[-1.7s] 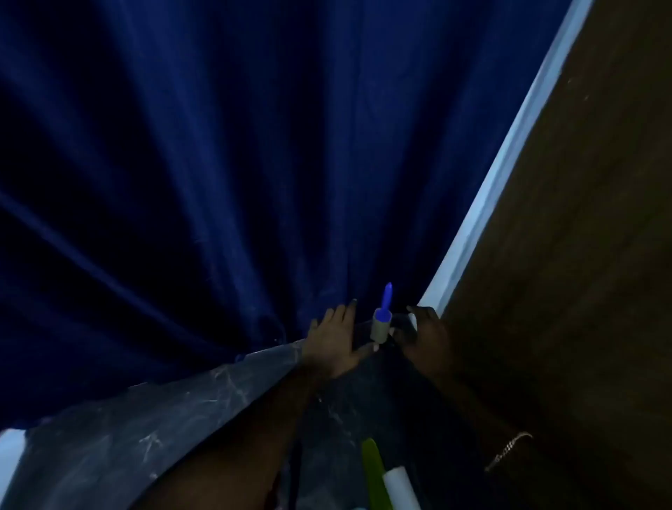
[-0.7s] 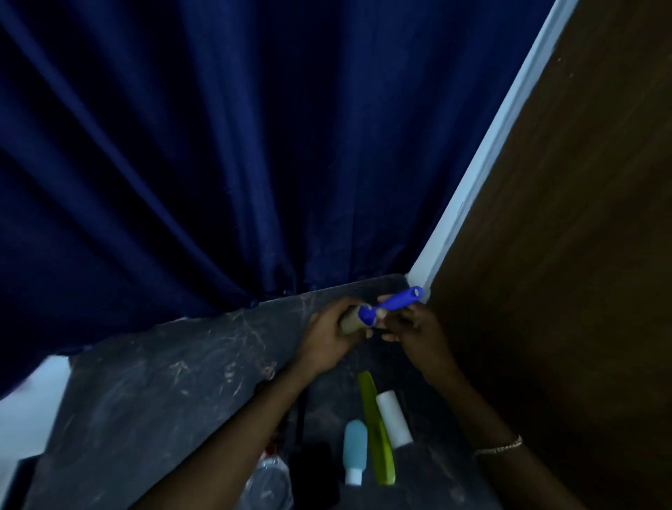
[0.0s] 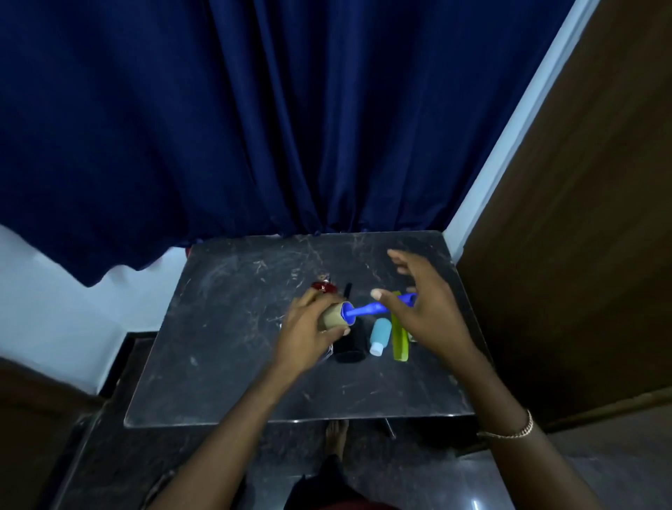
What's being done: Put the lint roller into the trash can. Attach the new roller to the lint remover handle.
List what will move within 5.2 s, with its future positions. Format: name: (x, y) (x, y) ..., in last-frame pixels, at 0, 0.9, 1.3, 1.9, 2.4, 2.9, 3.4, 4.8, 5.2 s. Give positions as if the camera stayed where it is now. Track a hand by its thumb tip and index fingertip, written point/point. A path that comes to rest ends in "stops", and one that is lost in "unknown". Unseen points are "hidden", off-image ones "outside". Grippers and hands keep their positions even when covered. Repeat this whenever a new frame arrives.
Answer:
blue lint roller handle: (361, 311) (231, 374) (121, 431) (82, 505) (148, 488) outside outside (412, 337) (448, 325)
brown cardboard roller core: (334, 315) (172, 391) (34, 489) outside outside outside hidden hidden hidden
left hand: (347, 331)/(343, 302) (182, 406)/(170, 374) (42, 474)/(33, 463) outside outside outside outside (356, 352)/(357, 312) (398, 325)/(416, 304)
right hand: (376, 291)/(388, 253) (229, 383)/(241, 367) (115, 438)/(130, 432) (80, 506)/outside (144, 495)/(157, 493) outside outside (408, 346)/(408, 348) (443, 330)/(445, 336)

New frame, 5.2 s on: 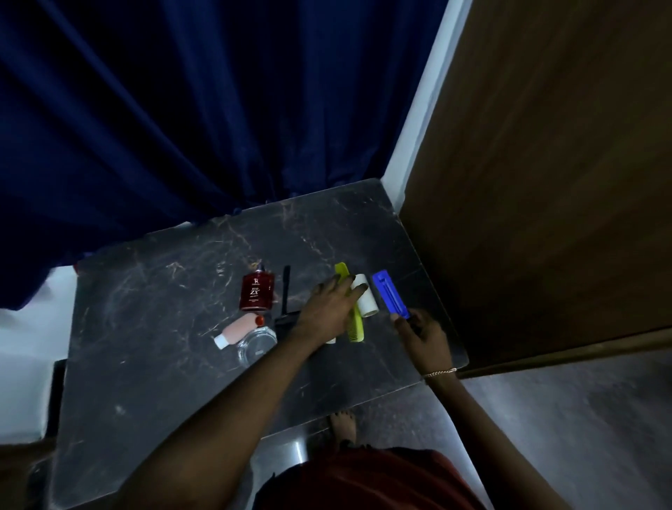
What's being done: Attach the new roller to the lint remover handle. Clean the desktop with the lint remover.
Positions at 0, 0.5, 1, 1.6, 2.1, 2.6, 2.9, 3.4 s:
blue lint roller handle: (398, 308) (407, 296) (419, 305) (399, 316) (381, 303) (368, 308) (355, 295) (374, 225)
white lint roll: (364, 297) (366, 295) (368, 288) (348, 292) (353, 293) (347, 299) (330, 281) (366, 207)
left hand: (345, 314)/(361, 284) (369, 301)/(381, 289) (367, 295)/(377, 279) (341, 310)/(357, 283) (342, 309)/(362, 284) (335, 313)/(355, 288) (319, 299)/(335, 271) (294, 269)/(267, 224)
right hand: (394, 315)/(397, 318) (405, 303)/(404, 303) (418, 310)/(418, 312) (400, 325)/(405, 309) (368, 324)/(378, 287) (355, 327)/(364, 290) (357, 310)/(366, 311) (381, 227)/(383, 231)

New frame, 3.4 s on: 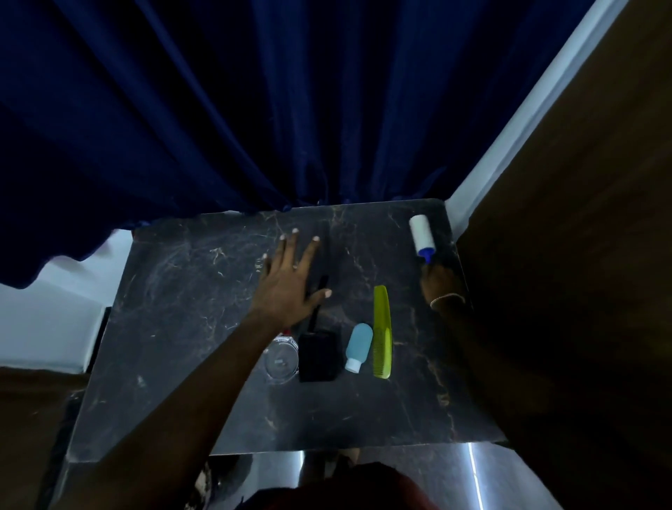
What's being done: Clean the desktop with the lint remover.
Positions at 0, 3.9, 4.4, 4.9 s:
blue lint roller handle: (427, 256) (356, 252) (369, 241) (382, 231)
white lint roll: (422, 233) (337, 239) (355, 226) (372, 214)
left hand: (330, 290)/(312, 236) (304, 303)/(286, 264) unknown
right hand: (435, 261)/(436, 264) (358, 254)/(363, 249) unknown

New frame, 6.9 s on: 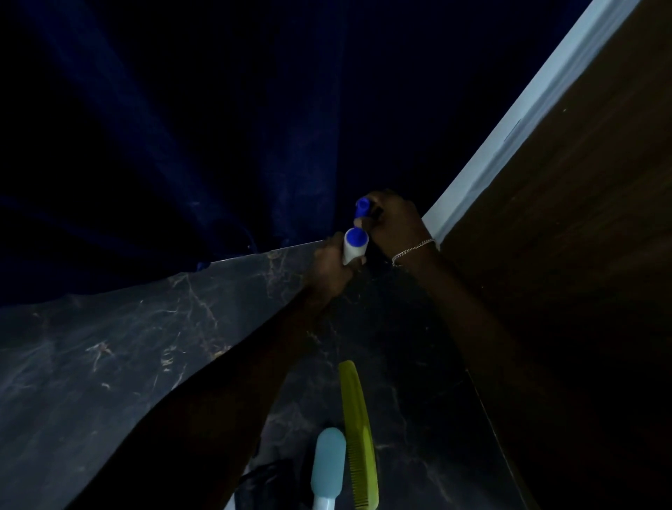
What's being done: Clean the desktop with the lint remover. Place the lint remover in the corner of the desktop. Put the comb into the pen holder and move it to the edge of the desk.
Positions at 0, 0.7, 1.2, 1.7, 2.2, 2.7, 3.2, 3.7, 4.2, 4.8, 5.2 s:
black mesh pen holder: (268, 487) (268, 487) (268, 487) (272, 497) outside outside outside outside outside outside outside
slim black pen: (256, 414) (256, 414) (256, 414) (256, 414) (256, 414) (256, 414) (256, 414) (261, 414) outside outside outside
left hand: (362, 260)/(353, 243) (349, 291)/(319, 257) (257, 448)/(218, 379) outside/(239, 490) outside/(220, 485) outside outside outside outside outside outside
right hand: (364, 223)/(362, 206) (381, 246)/(400, 212) (315, 411)/(342, 335) outside/(287, 473) outside/(288, 491) outside (230, 430)/(262, 409) (237, 417)/(270, 400) outside outside outside

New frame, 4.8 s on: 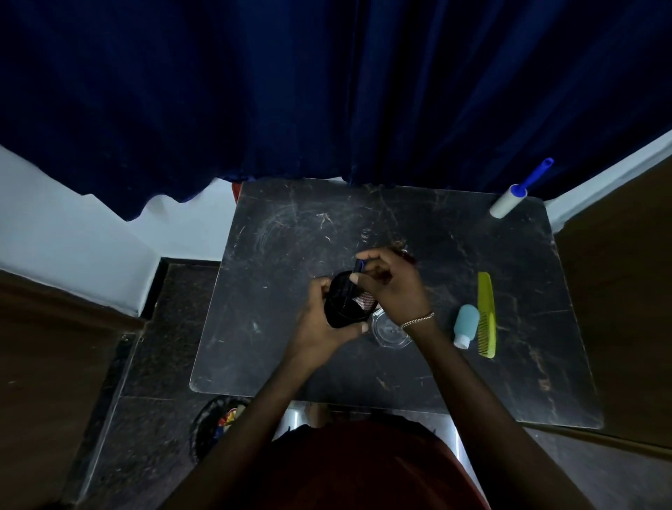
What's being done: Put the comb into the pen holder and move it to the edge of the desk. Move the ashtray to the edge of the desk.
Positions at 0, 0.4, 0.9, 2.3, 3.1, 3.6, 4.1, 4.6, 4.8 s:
black mesh pen holder: (349, 300) (321, 293) (294, 256) (263, 184) stops
slim black pen: (354, 279) (328, 279) (300, 246) (266, 177) stops
left hand: (369, 324)/(338, 284) (339, 316)/(308, 278) (308, 272)/(282, 242) (267, 198)/(251, 167) (255, 220)/(242, 202) (294, 274)/(284, 242) (367, 308)/(364, 275) (382, 327)/(370, 320) (387, 331)/(381, 330)
right hand: (352, 276)/(356, 257) (326, 268)/(329, 249) (309, 286)/(307, 247) (271, 203)/(272, 178) (275, 220)/(294, 190) (309, 275)/(327, 234) (381, 309)/(402, 274) (411, 328)/(413, 318) (415, 328)/(412, 329)

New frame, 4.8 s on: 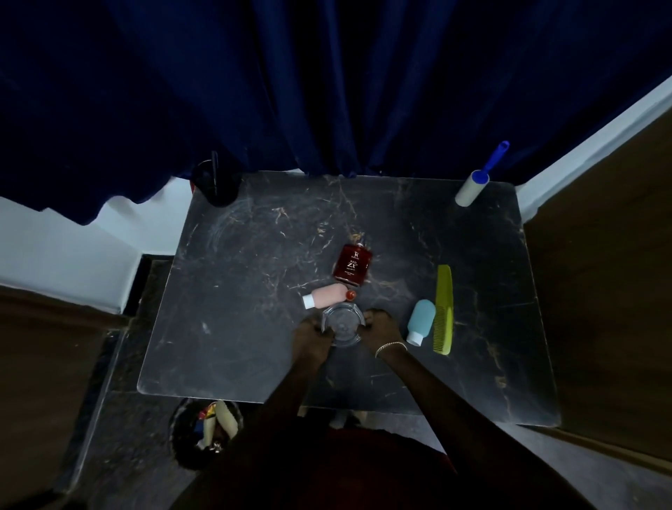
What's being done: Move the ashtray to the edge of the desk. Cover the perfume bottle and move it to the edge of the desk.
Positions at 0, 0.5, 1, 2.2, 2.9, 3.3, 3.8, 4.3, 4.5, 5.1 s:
clear glass ashtray: (342, 324) (337, 330) (289, 313) (204, 233) stops
left hand: (333, 330)/(329, 328) (323, 339)/(321, 343) (270, 328)/(267, 329) (184, 238)/(181, 240) (184, 242)/(183, 246) (177, 231)/(174, 248) (196, 285)/(183, 247) (275, 310)/(269, 275) (306, 308)/(300, 275) (340, 293)/(325, 264)
right hand: (362, 327)/(361, 327) (359, 336)/(356, 331) (306, 320)/(303, 316) (207, 228)/(218, 226) (208, 232)/(221, 226) (202, 235)/(211, 231) (205, 280)/(222, 239) (297, 305)/(316, 277) (340, 307)/(348, 284) (354, 296)/(356, 281)

